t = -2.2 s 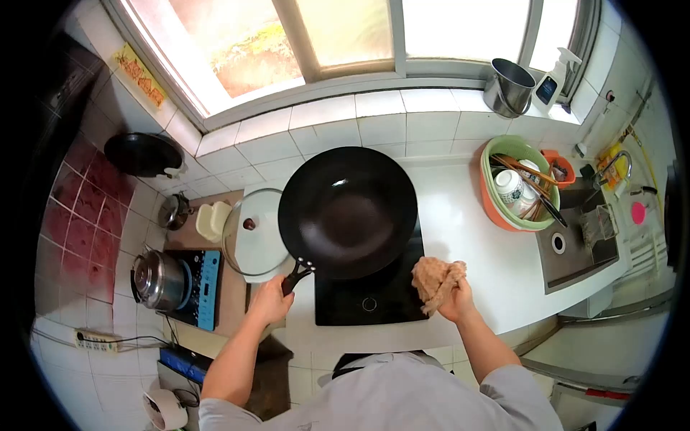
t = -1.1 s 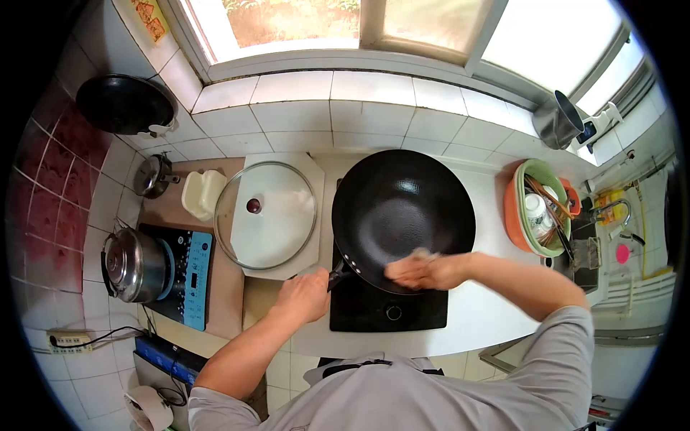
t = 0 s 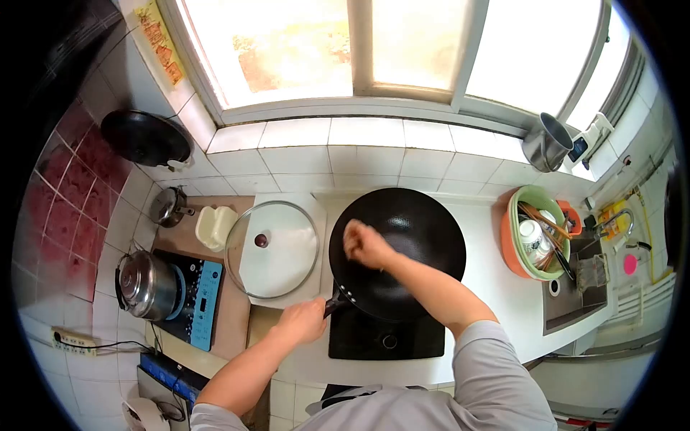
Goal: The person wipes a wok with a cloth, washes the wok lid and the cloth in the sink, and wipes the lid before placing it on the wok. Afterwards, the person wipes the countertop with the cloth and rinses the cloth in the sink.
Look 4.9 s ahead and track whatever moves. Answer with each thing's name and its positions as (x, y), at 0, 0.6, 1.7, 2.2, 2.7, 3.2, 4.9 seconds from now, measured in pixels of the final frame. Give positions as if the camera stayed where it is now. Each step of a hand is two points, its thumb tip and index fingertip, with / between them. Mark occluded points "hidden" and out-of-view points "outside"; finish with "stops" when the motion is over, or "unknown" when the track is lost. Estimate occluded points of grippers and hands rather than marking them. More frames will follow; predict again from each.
tan cloth: (354, 239) (419, 293) (256, 250) (240, 222) (372, 235) (566, 325) (608, 261)
glass wok lid: (272, 249) (272, 249) (268, 249) (239, 228) (380, 221) (522, 293) (587, 274)
left hand: (321, 320)/(316, 313) (290, 338)/(285, 327) (240, 289)/(240, 287) (218, 291)/(232, 289) (308, 323)/(318, 296) (486, 361)/(507, 314) (595, 285)/(586, 270)
right hand: (352, 247)/(350, 241) (424, 275)/(418, 279) (256, 246)/(253, 237) (238, 210)/(236, 203) (362, 201)/(352, 194) (582, 323)/(575, 314) (611, 247)/(610, 246)

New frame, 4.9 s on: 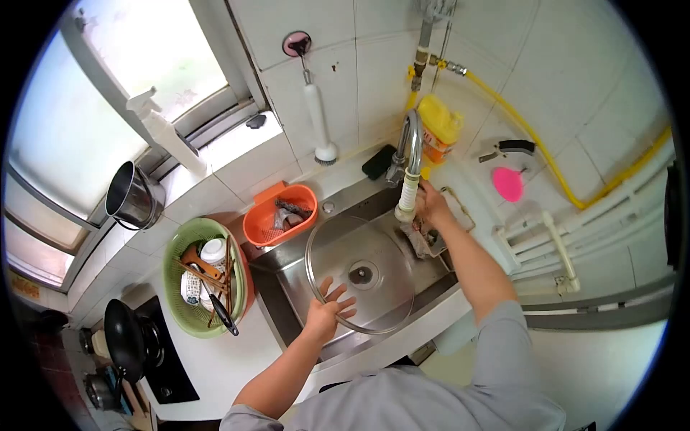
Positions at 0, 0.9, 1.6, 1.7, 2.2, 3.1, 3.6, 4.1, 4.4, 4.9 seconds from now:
tan cloth: (420, 219) (417, 224) (398, 243) (371, 226) (384, 235) (357, 253) (401, 267) (402, 290) (404, 267) (402, 230)
glass wok lid: (360, 272) (381, 256) (381, 260) (382, 260) (381, 262) (376, 258) (372, 260) (372, 259) (370, 267) (372, 267)
left hand: (340, 310)/(328, 280) (367, 287)/(353, 266) (364, 299)/(354, 270) (364, 297)/(355, 268) (358, 294)/(350, 266) (352, 288)/(345, 260) (348, 291)/(338, 264) (345, 287)/(335, 266) (330, 268)/(329, 269) (346, 267)/(338, 270)
right hand: (417, 193)/(415, 192) (397, 186)/(393, 182) (382, 240)/(386, 233) (366, 226)/(368, 221) (373, 240)/(372, 227) (354, 263)/(348, 251) (403, 276)/(399, 274) (402, 304)/(394, 290) (403, 281)/(400, 272) (394, 234)/(399, 217)

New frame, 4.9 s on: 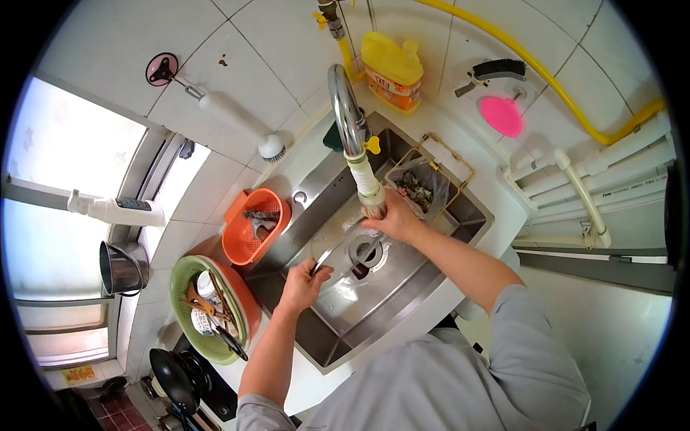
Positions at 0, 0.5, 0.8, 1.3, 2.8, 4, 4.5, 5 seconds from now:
tan cloth: (376, 212) (362, 228) (381, 216) (345, 221) (368, 238) (386, 225) (392, 220) (386, 251)
glass wok lid: (354, 264) (367, 252) (361, 260) (362, 256) (368, 231) (378, 229) (379, 228) (368, 245)
left hand: (326, 269)/(320, 274) (334, 258)/(335, 261) (332, 266)/(333, 269) (329, 263)/(330, 264) (337, 232)/(338, 235) (396, 257)/(381, 220) (420, 260)/(408, 229) (358, 216)/(361, 207)
right hand: (368, 220)/(369, 197) (339, 253)/(332, 231) (374, 212)/(375, 200) (336, 249)/(327, 230) (365, 260)/(357, 238) (379, 200)/(374, 190) (388, 230)/(387, 201) (388, 260)/(377, 229)

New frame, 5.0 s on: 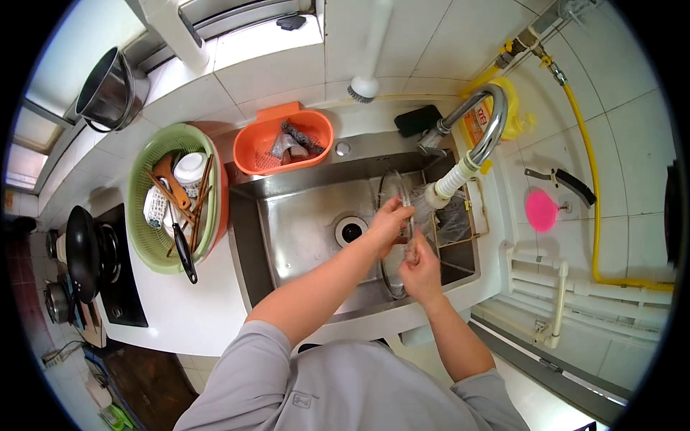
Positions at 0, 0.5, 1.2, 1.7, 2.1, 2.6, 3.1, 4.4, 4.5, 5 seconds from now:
tan cloth: (411, 251) (397, 207) (402, 251) (389, 232) (383, 232) (412, 272) (435, 276) (381, 291) (381, 287) (374, 286)
glass wok lid: (396, 235) (389, 252) (389, 224) (389, 231) (381, 228) (365, 237) (384, 244) (369, 232) (364, 232) (334, 237)
left hand: (408, 206)/(406, 198) (386, 245)/(390, 218) (357, 236)/(358, 206) (356, 251)/(360, 218) (347, 246)/(346, 212) (312, 232)/(319, 225) (331, 244)/(326, 242) (330, 258)/(328, 235) (329, 257)/(325, 235) (299, 264)/(298, 246)
right hand: (406, 260)/(415, 227) (397, 194)/(403, 174) (388, 254)/(396, 240) (377, 245)/(383, 230) (376, 254)/(379, 235) (412, 251)/(411, 256) (431, 251)/(430, 247) (380, 290)/(374, 280) (381, 287)/(374, 278) (374, 279)/(366, 272)

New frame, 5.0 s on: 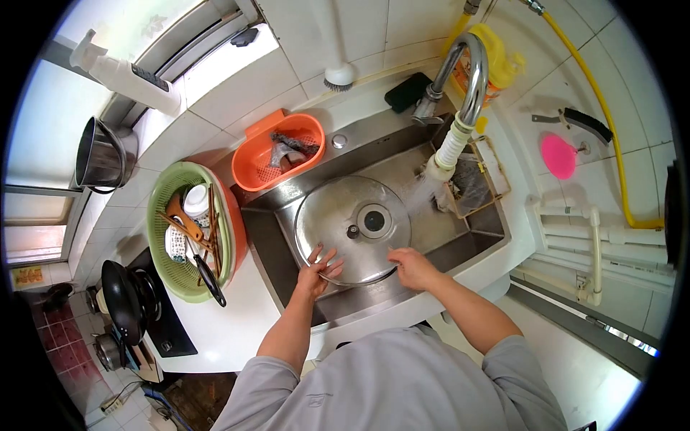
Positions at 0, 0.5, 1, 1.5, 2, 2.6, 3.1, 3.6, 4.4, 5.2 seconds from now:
tan cloth: (401, 272) (411, 243) (410, 200) (413, 204) (412, 191) (403, 198) (409, 187) (427, 191) (426, 215) (414, 212)
glass wok lid: (353, 231) (340, 237) stops
left hand: (325, 264)/(321, 246) (312, 266)/(313, 265) (375, 227)/(361, 214) (401, 184)/(411, 186) (409, 174)/(418, 186) (396, 163)/(399, 166) (398, 174)/(389, 166) (415, 194)/(416, 178) (417, 220)/(432, 202) (414, 229)/(399, 212)
right hand: (400, 265)/(390, 259) (411, 230)/(410, 218) (421, 188)/(408, 191) (416, 205)/(416, 196) (416, 181)/(414, 185) (418, 201)/(419, 195) (424, 191)/(423, 187) (445, 189)/(445, 178) (414, 231)/(417, 233) (446, 110)/(444, 104)

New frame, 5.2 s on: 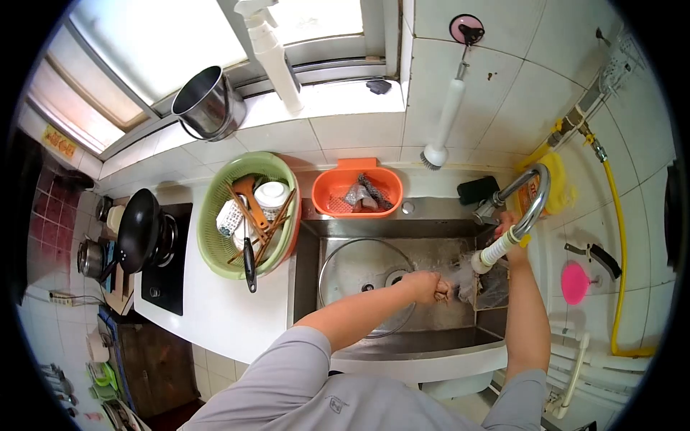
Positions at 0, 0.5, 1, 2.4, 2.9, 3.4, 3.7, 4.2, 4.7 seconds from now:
tan cloth: (443, 290) (434, 295) (441, 290) (427, 311) (414, 334) (407, 327) (405, 327) (403, 327) (417, 319)
left hand: (438, 303)/(431, 285) (433, 310)/(424, 288) (443, 285)/(434, 264) (413, 324)/(418, 299) (408, 333)/(409, 327) (397, 328)/(399, 323) (396, 329)/(397, 323) (396, 330)/(399, 326) (348, 301)/(328, 285)
right hand: (502, 217)/(503, 212) (489, 230)/(489, 228) (455, 278)/(440, 269) (416, 316)/(416, 312) (404, 345)/(406, 343) (404, 331)/(409, 329) (403, 329)/(408, 326) (402, 331)/(406, 328) (408, 325)/(414, 320)

